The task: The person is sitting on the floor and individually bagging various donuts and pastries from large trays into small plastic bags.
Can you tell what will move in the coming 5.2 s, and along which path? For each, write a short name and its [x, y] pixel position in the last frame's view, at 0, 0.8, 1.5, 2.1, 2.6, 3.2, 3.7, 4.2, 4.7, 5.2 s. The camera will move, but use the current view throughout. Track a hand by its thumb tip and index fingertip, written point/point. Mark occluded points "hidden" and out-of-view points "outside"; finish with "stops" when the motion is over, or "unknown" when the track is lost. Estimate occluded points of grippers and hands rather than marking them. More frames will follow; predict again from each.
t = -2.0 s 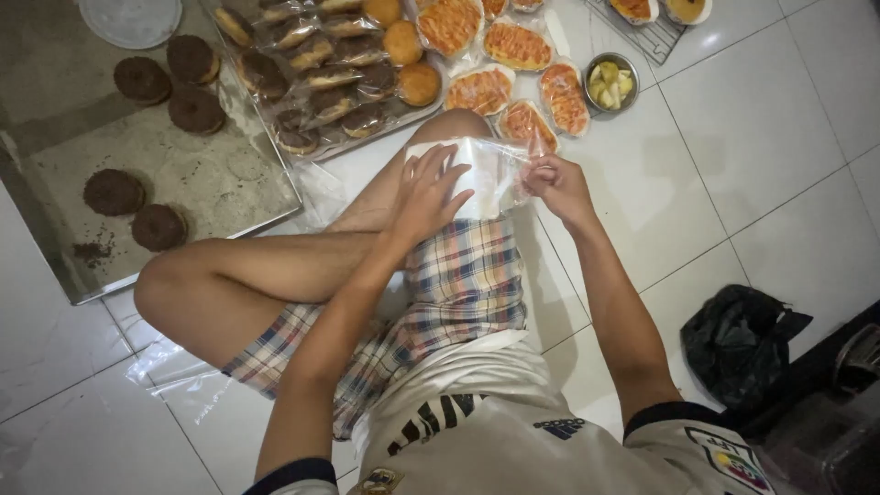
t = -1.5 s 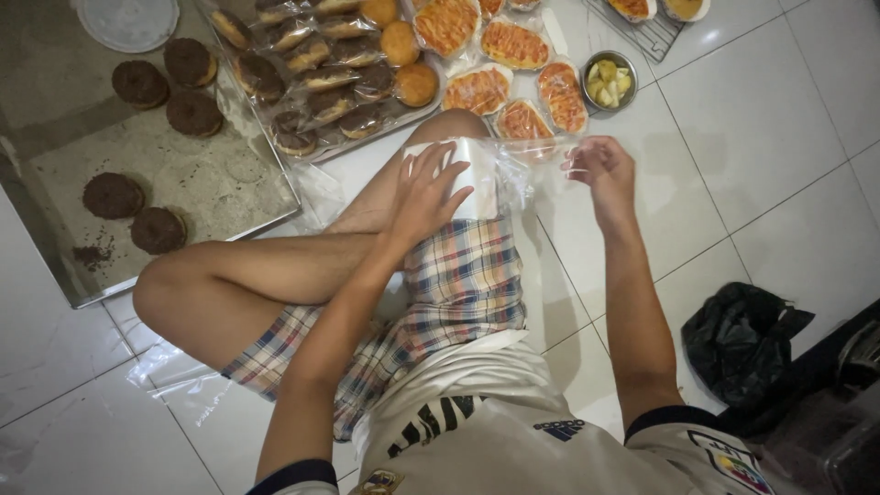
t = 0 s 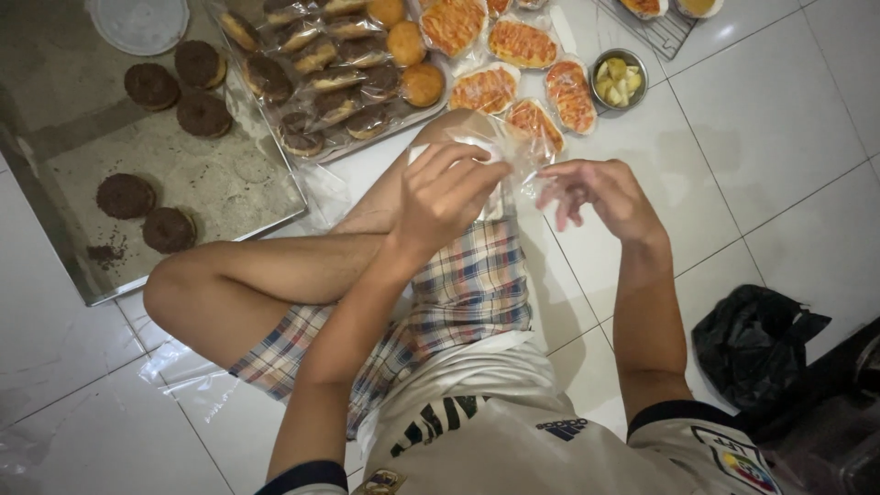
small clear plastic bag: [512, 162] [510, 169] [530, 191] [536, 164] [530, 179] [531, 177] [509, 193] [483, 195] [371, 181] [89, 208]
left hand: [496, 165]/[505, 171] [487, 159]/[465, 100] [502, 174]/[510, 179] [476, 173]/[475, 111] [489, 162]/[478, 142] [479, 197]/[474, 138] [461, 146]/[461, 137] [473, 214]/[485, 157] [373, 203]/[351, 150] [147, 209]/[69, 183]
right hand: [587, 169]/[542, 175] [532, 171]/[554, 153] [557, 188]/[521, 175] [533, 188]/[521, 179] [512, 181]/[500, 172] [522, 181]/[513, 162] [478, 210]/[474, 182] [464, 214]/[458, 186] [400, 208]/[373, 172] [251, 89]/[237, 97]

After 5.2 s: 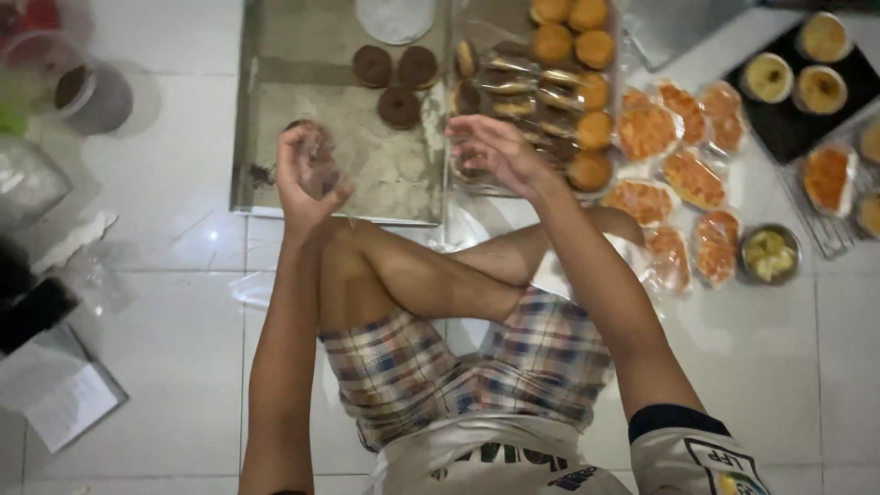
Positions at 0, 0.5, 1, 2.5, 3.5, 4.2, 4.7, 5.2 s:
chocolate-topped donut: [329, 189] [322, 185] [307, 193] [691, 260] [658, 339] [671, 359] [666, 363] [691, 381]
small clear plastic bag: [319, 162] [245, 184] [248, 201] [541, 219] [627, 319] [651, 341] [642, 342] [656, 362]
left hand: [359, 185]/[315, 136] [284, 201]/[242, 159] [288, 213]/[245, 170] [546, 287]/[562, 197] [621, 374]/[634, 302] [642, 305]/[638, 311] [629, 304]/[633, 308] [641, 320]/[642, 315]
right hand: [475, 125]/[452, 122] [341, 176]/[341, 170] [321, 192]/[321, 183] [680, 306]/[705, 198] [642, 361]/[671, 308] [663, 380]/[682, 327] [680, 394]/[695, 338] [701, 408]/[716, 371]

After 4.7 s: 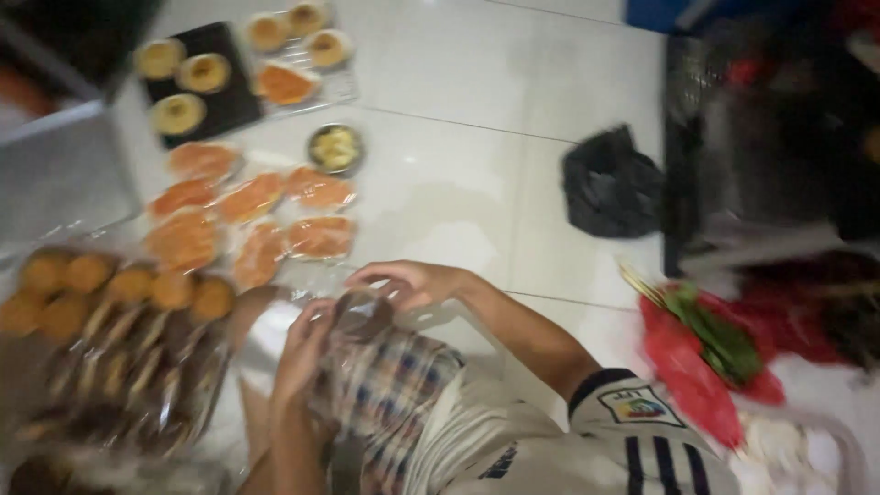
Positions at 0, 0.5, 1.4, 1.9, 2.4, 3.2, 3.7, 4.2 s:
chocolate-topped donut: [362, 315] [375, 300] [368, 279] [348, 273] [293, 310] [222, 353] [248, 351] [311, 348]
small clear plastic bag: [355, 315] [373, 308] [367, 294] [355, 291] [295, 322] [231, 360] [246, 353] [308, 345]
left hand: [328, 309]/[336, 301] [339, 306]/[344, 294] [331, 287]/[342, 286] [304, 279]/[309, 277] [237, 323]/[250, 317] [321, 341]/[225, 336] [272, 343]/[240, 330] [315, 336]/[301, 321]
right hand: [389, 311]/[349, 278] [403, 296]/[376, 271] [408, 259]/[379, 253] [387, 239]/[347, 235] [301, 280]/[298, 276] [179, 345]/[186, 337] [242, 315]/[216, 291] [310, 314]/[307, 311]

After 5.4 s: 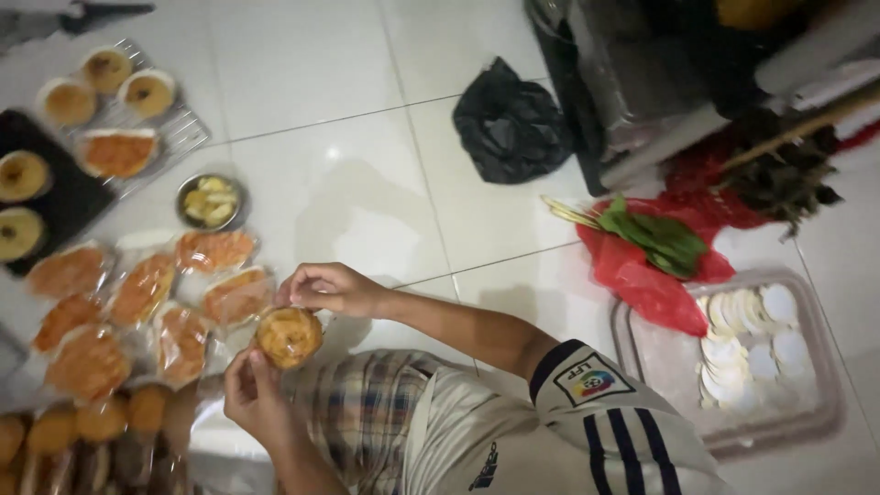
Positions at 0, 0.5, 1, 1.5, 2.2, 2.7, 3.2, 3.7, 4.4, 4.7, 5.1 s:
chocolate-topped donut: [289, 337] [259, 423] [258, 426] [253, 417] [243, 420] [254, 411] [258, 414] [252, 423] [245, 426] [255, 410] [248, 420]
small clear plastic bag: [286, 334] [253, 422] [251, 427] [246, 417] [231, 419] [250, 406] [253, 408] [248, 416] [236, 419] [244, 406] [237, 416]
left hand: [254, 354]/[253, 351] [232, 463]/[227, 464] [229, 465]/[223, 463] [211, 456]/[207, 449] [182, 433]/[169, 441] [187, 393]/[183, 394] [200, 386]/[199, 384] [193, 392]/[196, 394] [180, 403]/[173, 405] outside [196, 418]/[168, 442]
right hand: [293, 300]/[294, 301] [235, 381]/[232, 376] [227, 396]/[222, 391] [222, 379]/[216, 377] [209, 380]/[202, 374] [212, 375]/[199, 376] [201, 388]/[190, 392] [197, 389]/[187, 394] [202, 383]/[195, 387] [217, 363]/[209, 364] [210, 369]/[204, 369]

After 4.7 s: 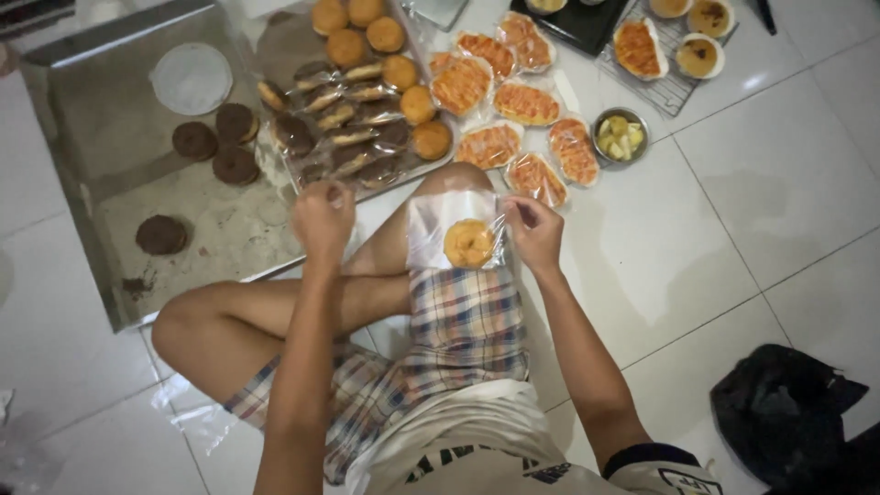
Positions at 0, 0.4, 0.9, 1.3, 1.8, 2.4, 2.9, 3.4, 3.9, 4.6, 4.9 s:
left hand: [344, 185]/[338, 184] [479, 208]/[452, 190] [436, 189]/[433, 185] [346, 204]/[341, 204] [427, 219]/[427, 224] [444, 215]/[445, 211] [443, 211]/[447, 208] [436, 218]/[445, 211] [430, 224]/[441, 231] [437, 233]/[440, 221] [419, 222]/[430, 201]
right hand: [508, 203]/[506, 197] [507, 201]/[505, 196] [510, 202]/[507, 196] [511, 203]/[509, 196] [503, 213]/[509, 197] [504, 213]/[502, 208] [505, 216]/[504, 209] [506, 225]/[499, 222] [504, 228]/[492, 233] [497, 239]/[498, 231] [519, 225]/[504, 202]

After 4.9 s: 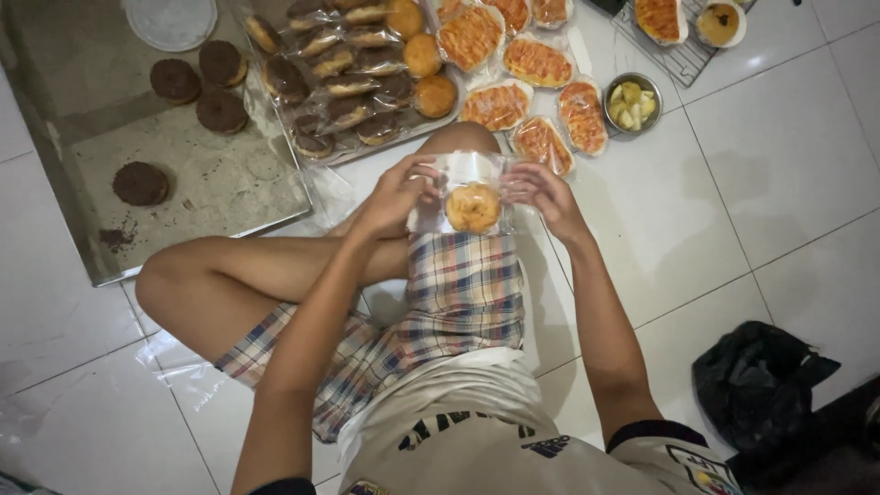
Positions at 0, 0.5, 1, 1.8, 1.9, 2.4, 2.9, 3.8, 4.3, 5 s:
chocolate-topped donut: [473, 208] [451, 203] [338, 100] outside stops
small clear plastic bag: [473, 206] [451, 203] [338, 100] outside stops
small clear plastic bag: hidden hidden hidden hidden hidden hidden [500, 174] [494, 185] [532, 175] [517, 154]
left hand: [422, 182]/[434, 160] [449, 179]/[453, 170] [299, 108]/[293, 91] [322, 142]/[321, 138] [327, 145]/[325, 139] [441, 195]/[440, 163] [472, 205]/[474, 169] [473, 207]/[474, 171] [472, 206]/[474, 171] [504, 179]/[516, 109]
right hand: [527, 190]/[512, 165] [459, 213]/[448, 178] [339, 112]/[334, 89] [332, 23]/[308, 3] [352, 19]/[342, 13] [544, 152]/[539, 144] [543, 176]/[541, 173] [503, 189]/[506, 173] [576, 162]/[574, 157] [544, 153]/[532, 154]

